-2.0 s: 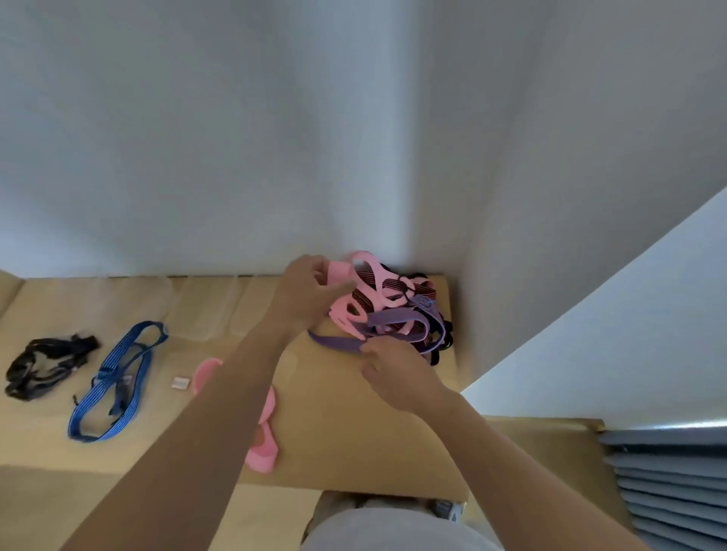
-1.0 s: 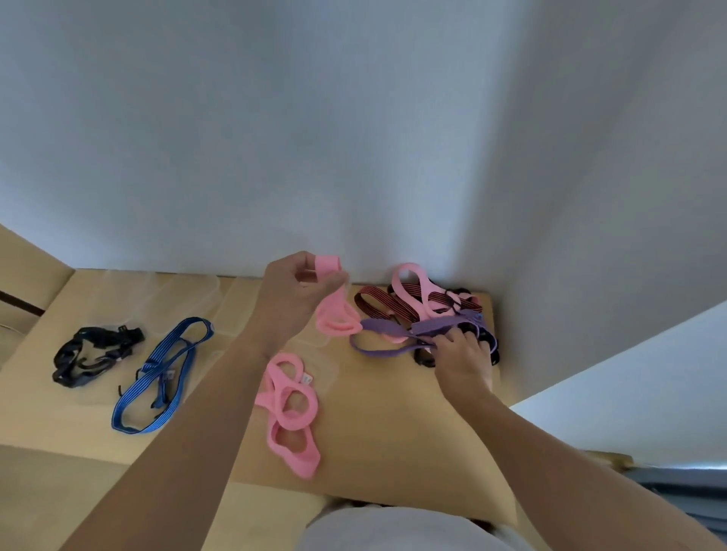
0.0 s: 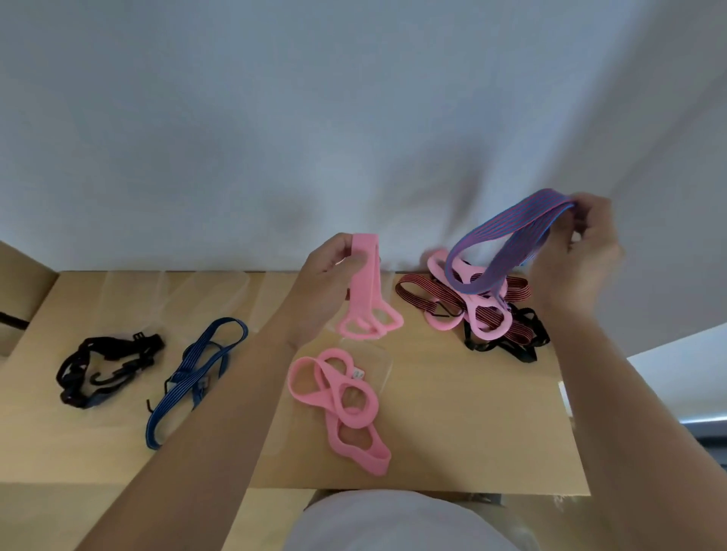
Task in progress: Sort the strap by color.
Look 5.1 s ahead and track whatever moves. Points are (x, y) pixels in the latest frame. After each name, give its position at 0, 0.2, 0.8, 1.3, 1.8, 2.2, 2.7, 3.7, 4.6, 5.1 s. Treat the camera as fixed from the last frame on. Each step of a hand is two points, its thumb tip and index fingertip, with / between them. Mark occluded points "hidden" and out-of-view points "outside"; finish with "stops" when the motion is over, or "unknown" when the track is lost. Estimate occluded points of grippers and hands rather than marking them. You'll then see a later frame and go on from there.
pink figure-eight band: (367, 295) (359, 314) (348, 389) (353, 398) (355, 396) (346, 398) stops
purple striped strap: (511, 241) (521, 224) (568, 179) (559, 187) (459, 236) (334, 311) (114, 442) (159, 388) (188, 385) (200, 384)
left hand: (359, 259)/(372, 257) (355, 276)/(369, 272) (355, 337)/(358, 334) (350, 357)/(345, 342) (342, 364)/(342, 338) (325, 403)/(326, 395) (311, 450)/(339, 446) (136, 364)/(149, 364) (185, 356)/(176, 375) (190, 361)/(192, 359)
right hand: (572, 212)/(561, 205) (589, 190)/(576, 181) (663, 125)/(655, 110) (640, 126)/(631, 113) (515, 162)/(502, 150) (361, 227)/(346, 218) (139, 344)/(124, 331) (176, 414)/(162, 422) (199, 379)/(191, 395) (209, 375)/(218, 357)

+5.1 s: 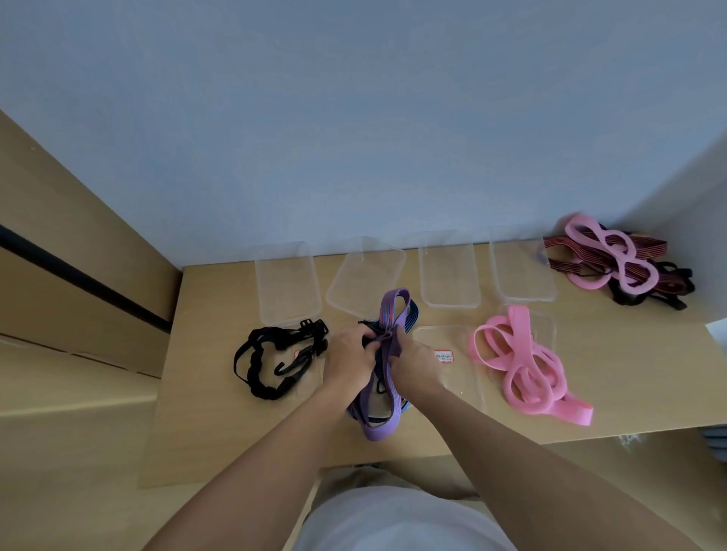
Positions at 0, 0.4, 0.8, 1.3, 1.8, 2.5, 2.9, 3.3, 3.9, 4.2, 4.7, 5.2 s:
pink figure-eight band: (615, 253) (615, 253) (615, 253) (615, 253) (615, 253) (618, 253) (607, 258) (628, 247) (608, 247) (593, 280) (599, 291) (599, 296)
red and black striped strap: (605, 258) (605, 258) (605, 258) (605, 258) (605, 258) (605, 258) (605, 258) (605, 258) (635, 248) (604, 253) (601, 254) (644, 263)
left hand: (377, 342)/(376, 340) (377, 339)/(366, 330) (417, 308)/(407, 292) (547, 323)/(532, 292) (640, 347)/(618, 309) (634, 241)/(623, 244) (612, 239)/(611, 244) (652, 247)/(641, 240) (629, 223)/(621, 227) (614, 262)/(601, 262) (620, 276)/(608, 276) (616, 283)/(605, 280)
right hand: (398, 354)/(393, 337) (405, 347)/(396, 339) (443, 314)/(450, 288) (578, 331)/(582, 306) (658, 350)/(650, 329) (657, 304)/(645, 292) (633, 294)/(620, 283) (651, 285)/(639, 285) (643, 272)/(640, 257) (615, 268)/(619, 252) (608, 270)/(610, 265) (631, 260)/(643, 268)

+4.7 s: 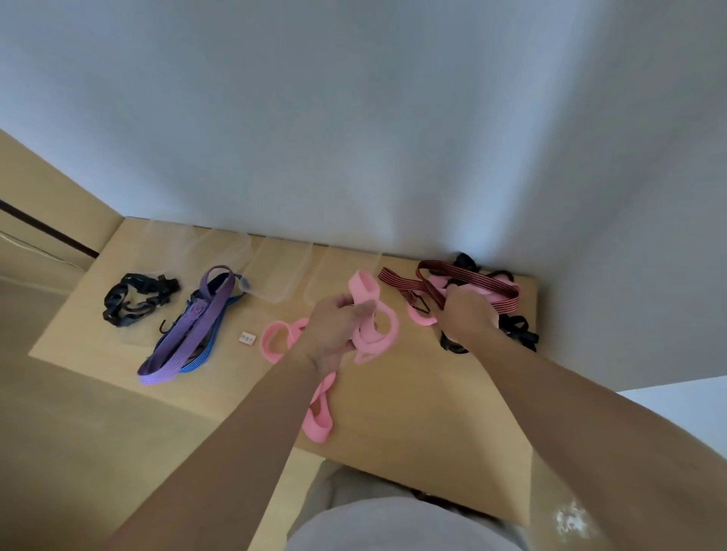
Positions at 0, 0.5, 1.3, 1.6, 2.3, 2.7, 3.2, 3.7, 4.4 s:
pink figure-eight band: (373, 318) (370, 322) (240, 338) (236, 348) (253, 340) stops
red and black striped strap: (445, 286) (462, 304) (414, 293) (368, 293) (277, 313) (207, 330) (162, 321) (186, 310) (196, 307)
left hand: (374, 305)/(372, 303) (363, 310)/(367, 306) (224, 331)/(234, 333) (222, 338)/(227, 344) (214, 338)/(220, 320) (172, 357)/(170, 322) (120, 347)/(121, 312) (123, 317)/(141, 294) (138, 325)/(159, 303)
right hand: (440, 305)/(451, 300) (443, 298)/(455, 311) (388, 274)/(395, 296) (336, 275)/(343, 298) (240, 302)/(240, 322) (163, 326)/(166, 346) (120, 313)/(123, 327) (167, 308)/(152, 319) (165, 295)/(199, 309)

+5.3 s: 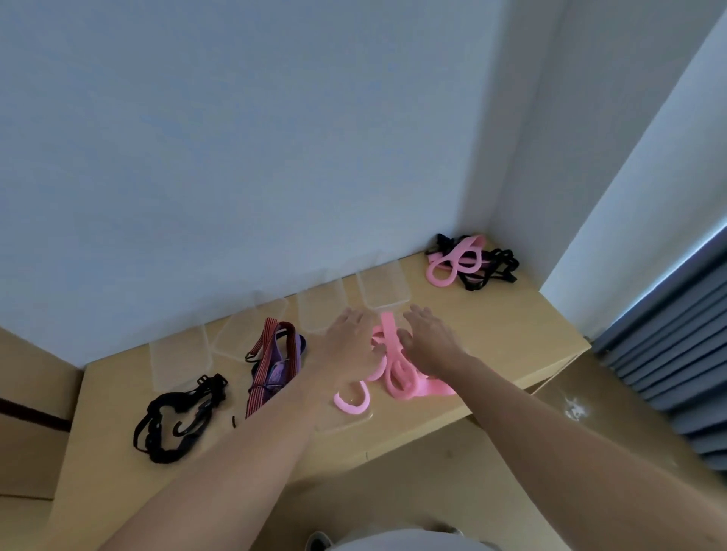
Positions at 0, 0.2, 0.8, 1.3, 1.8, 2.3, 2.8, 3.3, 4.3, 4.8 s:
pink figure-eight band: (456, 260) (456, 260) (456, 260) (469, 259) (464, 258) (446, 262) (448, 253) (434, 250) (443, 251) (452, 243)
black strap with hooks: (483, 264) (483, 264) (483, 264) (483, 264) (469, 271) (458, 278) (466, 261) (470, 230) (473, 248) (467, 224)
left hand: (379, 342)/(374, 318) (420, 329)/(410, 297) (458, 292)/(450, 277) (474, 248)/(478, 241) (478, 237)/(475, 238) (439, 218)/(439, 238) (435, 221)/(439, 235) (434, 228)/(437, 236) (448, 231)/(446, 230) (450, 229)/(450, 215)
right hand: (401, 329)/(406, 312) (437, 324)/(439, 307) (471, 293)/(470, 283) (492, 265)/(487, 267) (489, 252)/(493, 258) (491, 257)/(492, 261) (484, 227)/(486, 235) (481, 190)/(480, 192) (477, 195)/(478, 207) (474, 177)/(473, 182)

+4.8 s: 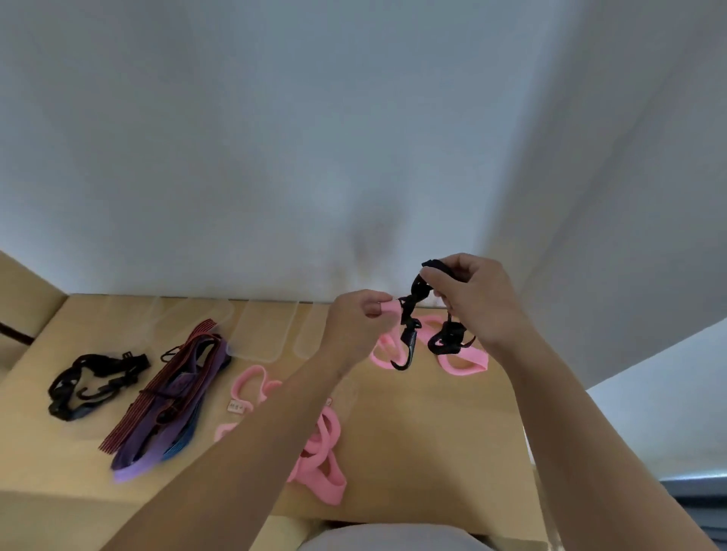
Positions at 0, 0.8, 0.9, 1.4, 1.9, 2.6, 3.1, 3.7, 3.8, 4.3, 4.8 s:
pink figure-eight band: (389, 335) (328, 371) (300, 369) (222, 390) (236, 417) (226, 425) stops
black strap with hooks: (433, 312) (405, 295) (385, 290) (267, 308) (202, 349) (107, 316) (46, 316) (23, 362) (38, 369) (91, 389) (101, 394)
left hand: (393, 316)/(397, 301) (311, 329)/(309, 316) (275, 323)/(273, 313) (210, 352)/(212, 338) (232, 389)/(235, 395) (173, 380)/(177, 347) (76, 392)/(97, 341) (2, 377)/(7, 373) (9, 373)/(26, 366) (57, 370)/(85, 359) (69, 372)/(99, 365)
right hand: (428, 271)/(427, 277) (392, 214)/(392, 224) (373, 206)/(373, 221) (230, 211)/(226, 223) (156, 278)/(154, 293) (40, 250)/(43, 265) outside outside (11, 367)/(6, 380) (64, 422)/(71, 432) (86, 409)/(105, 398)

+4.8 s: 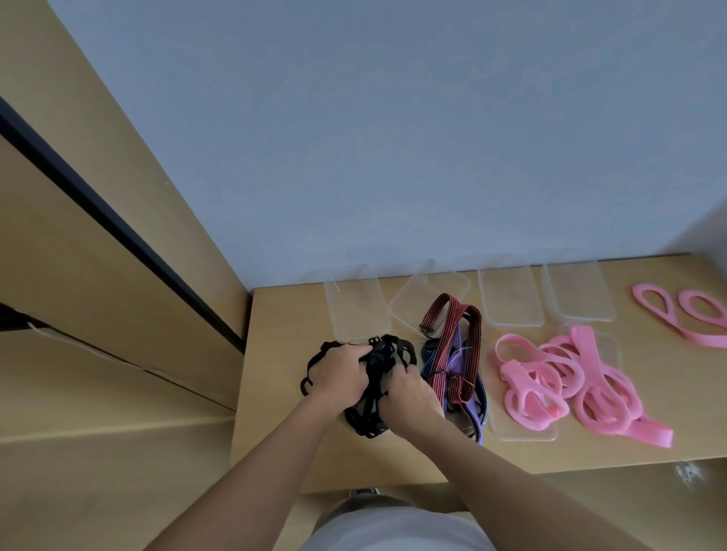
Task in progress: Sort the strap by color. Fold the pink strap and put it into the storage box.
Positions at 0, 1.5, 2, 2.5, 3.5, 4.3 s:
pink figure-eight band: (684, 315) (684, 315) (684, 315) (674, 318) (711, 305) (621, 325)
left hand: (359, 360)/(374, 350) (675, 378)/(658, 342) outside/(709, 335) (720, 343)/(710, 340) outside (698, 335)/(685, 337)
right hand: (389, 395)/(393, 382) (708, 387)/(704, 366) outside outside outside (678, 292)/(672, 291)

